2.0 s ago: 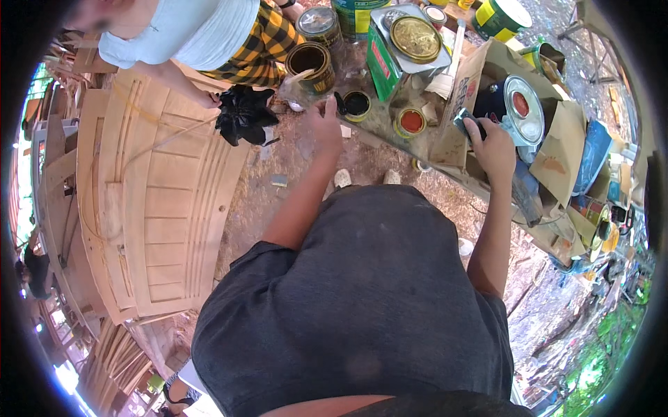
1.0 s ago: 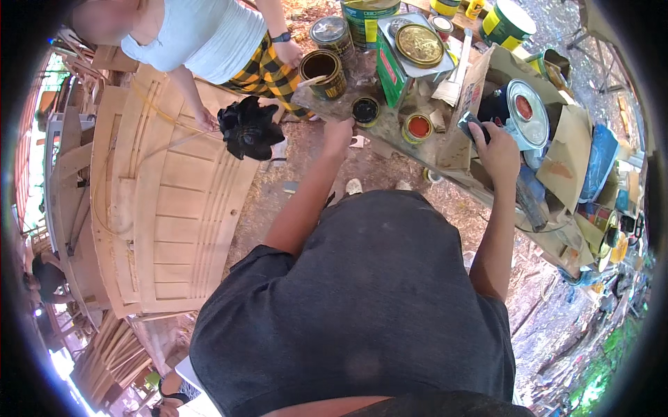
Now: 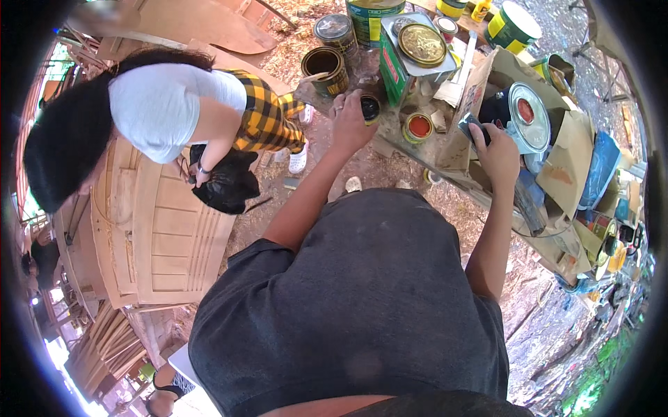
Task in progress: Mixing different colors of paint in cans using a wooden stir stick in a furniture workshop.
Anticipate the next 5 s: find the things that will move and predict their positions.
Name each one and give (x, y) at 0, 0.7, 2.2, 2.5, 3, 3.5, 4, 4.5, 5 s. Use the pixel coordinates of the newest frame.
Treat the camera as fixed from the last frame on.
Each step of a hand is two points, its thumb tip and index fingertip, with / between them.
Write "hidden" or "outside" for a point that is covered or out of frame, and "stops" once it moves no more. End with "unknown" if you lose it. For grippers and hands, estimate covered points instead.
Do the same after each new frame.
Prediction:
small black-stained can lid: (368, 107) (370, 109) (373, 109) (444, 101) (550, 123) (538, 135) hidden hidden hidden
dark blue scraper: (472, 128) (472, 128) (468, 127) (475, 131) (527, 200) hidden hidden hidden hidden
left hand: (374, 121)/(358, 88) (373, 117)/(360, 87) (379, 120)/(370, 89) (451, 118)/(449, 77) (535, 153)/(559, 127) (519, 161)/(516, 85) (357, 187)/(341, 154) (293, 232)/(287, 229) (283, 215)/(290, 209)
right hand: (473, 123)/(483, 130) (474, 123)/(485, 129) (471, 123)/(482, 131) (482, 135)/(495, 129) (536, 187)/(550, 177) (555, 151)/(560, 136) (386, 180)/(375, 169) (354, 177)/(350, 174) (330, 181)/(332, 178)

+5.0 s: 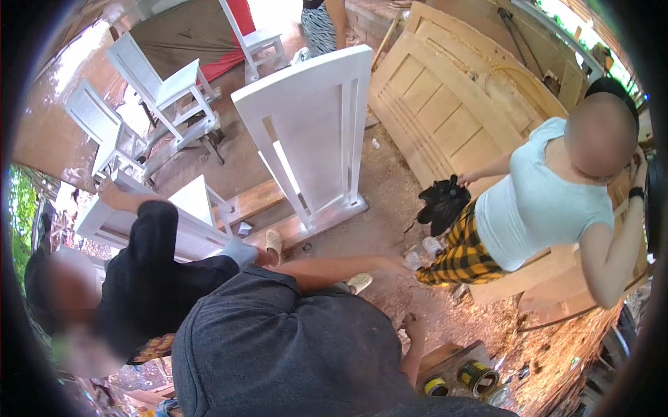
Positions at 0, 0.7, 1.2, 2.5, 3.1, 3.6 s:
left hand: (414, 271)/(412, 272) (440, 356)/(439, 357) (412, 362)/(416, 357) (349, 240)/(347, 236) (331, 236)/(327, 233) (332, 242)/(326, 242)
right hand: (406, 312)/(405, 312) (372, 383)/(369, 387) (381, 366)/(385, 364) (389, 334)/(390, 334) (392, 325)/(391, 326) (402, 321)/(402, 315)

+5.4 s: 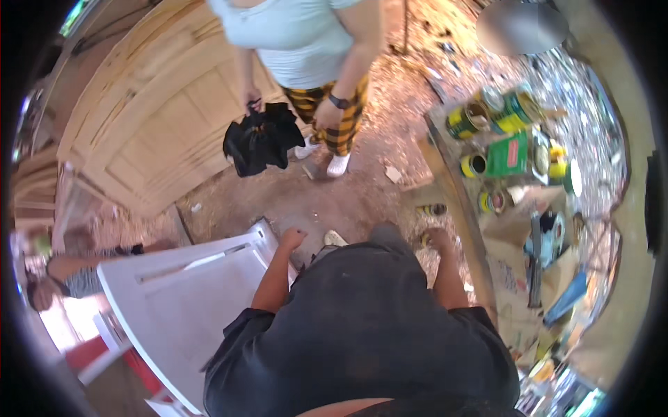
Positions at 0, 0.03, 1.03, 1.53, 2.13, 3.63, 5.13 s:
wooden stir stick: hidden hidden (449, 132) (451, 146) (465, 184) (432, 166) (432, 180)
left hand: (311, 229)/(305, 230) (312, 227)/(306, 228) (435, 126)/(442, 109) (435, 119)/(438, 112) (431, 123)/(424, 113) (479, 101)/(481, 103) (524, 171)/(554, 188)
right hand: (428, 231)/(428, 231) (430, 230)/(428, 231) (471, 234)/(455, 234) (474, 131)/(484, 135) (487, 174)/(491, 176) (457, 146)/(455, 154) (455, 160)/(455, 167)

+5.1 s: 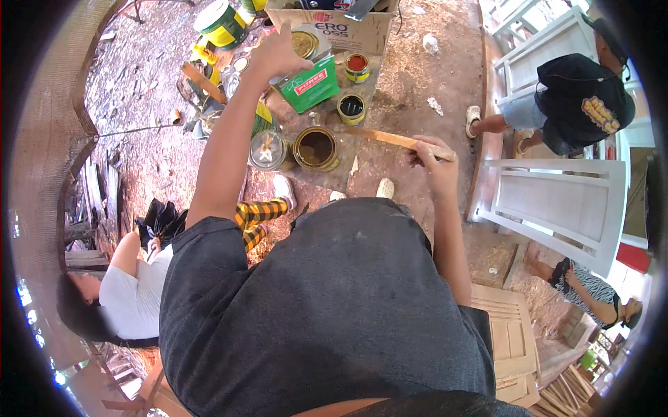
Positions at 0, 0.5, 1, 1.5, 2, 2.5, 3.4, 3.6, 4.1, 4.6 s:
wooden stir stick: (395, 140) (382, 150) (376, 147) (396, 134) (382, 129) (400, 56) (385, 58) (394, 58) (399, 55) (374, 61)
left hand: (307, 63)/(284, 20) (304, 64)/(280, 28) (293, 64)/(276, 47) (268, 164)/(269, 157) (279, 200)/(282, 193) (286, 190)/(282, 186) (333, 164)/(308, 152) (326, 168)/(309, 159) (317, 181)/(308, 175) (369, 73)/(355, 51)
right hand: (415, 142)/(411, 136) (403, 153)/(398, 149) (399, 147)/(396, 144) (425, 128)/(422, 126) (418, 113)/(413, 110) (420, 49)/(419, 49) (396, 48)/(397, 53) (411, 49)/(410, 52) (419, 47)/(416, 51) (363, 69)/(374, 64)

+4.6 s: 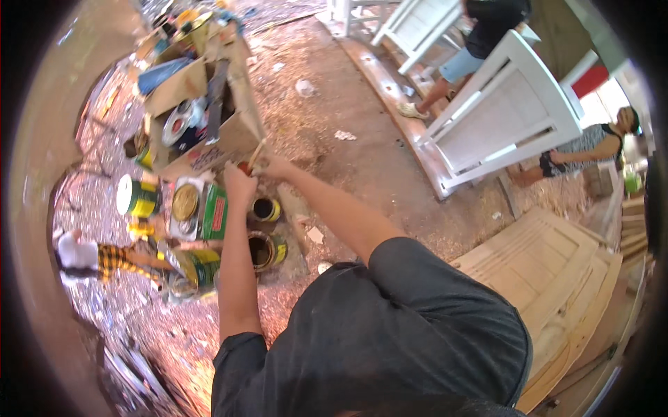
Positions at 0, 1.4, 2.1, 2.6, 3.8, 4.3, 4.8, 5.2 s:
wooden stir stick: (256, 155) (296, 137) (241, 254) (229, 277) (221, 269) (222, 255) (254, 245) (274, 239)
small can of red paint: (244, 170) (272, 157) (218, 278) (212, 307) (223, 277) (228, 264) (228, 252) (229, 243)
left hand: (258, 169)/(237, 160) (283, 164)/(251, 146) (228, 283)/(190, 280) (220, 308)/(187, 311) (235, 276)/(208, 280) (237, 276)/(212, 267) (237, 270)/(213, 253) (238, 259)/(209, 242)
right hand: (252, 169)/(258, 156) (341, 192)/(341, 175) (237, 265)/(219, 253) (232, 281)/(214, 270) (219, 278)/(213, 267) (217, 249)/(219, 248) (271, 236)/(269, 228) (296, 233)/(294, 222)

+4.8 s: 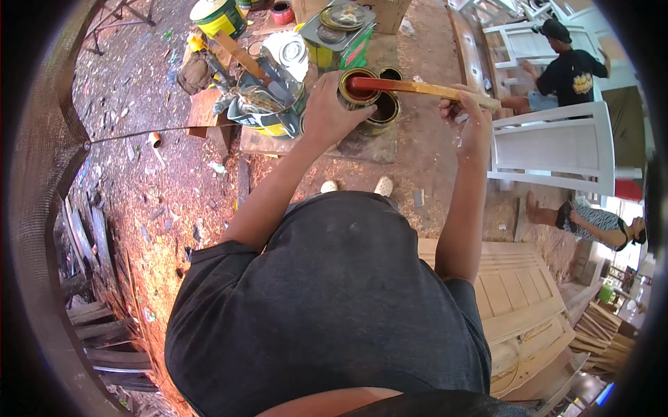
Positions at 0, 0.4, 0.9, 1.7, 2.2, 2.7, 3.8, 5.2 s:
wooden stir stick: (423, 90) (447, 96) (439, 104) (389, 93) (395, 94) (395, 91) (369, 95) (375, 94)
small can of red paint: (359, 88) (364, 80) (350, 89) (316, 121) (314, 121) stops
left hand: (371, 106)/(351, 75) (376, 98)/(351, 64) (367, 104)/(342, 77) (334, 131)/(308, 108) stops
right hand: (462, 89)/(452, 84) (485, 101)/(477, 93) (464, 101)/(457, 98) (386, 92)/(387, 95) (392, 92)/(393, 107) (392, 97)/(394, 103) (370, 106)/(377, 107) (377, 103)/(380, 106)

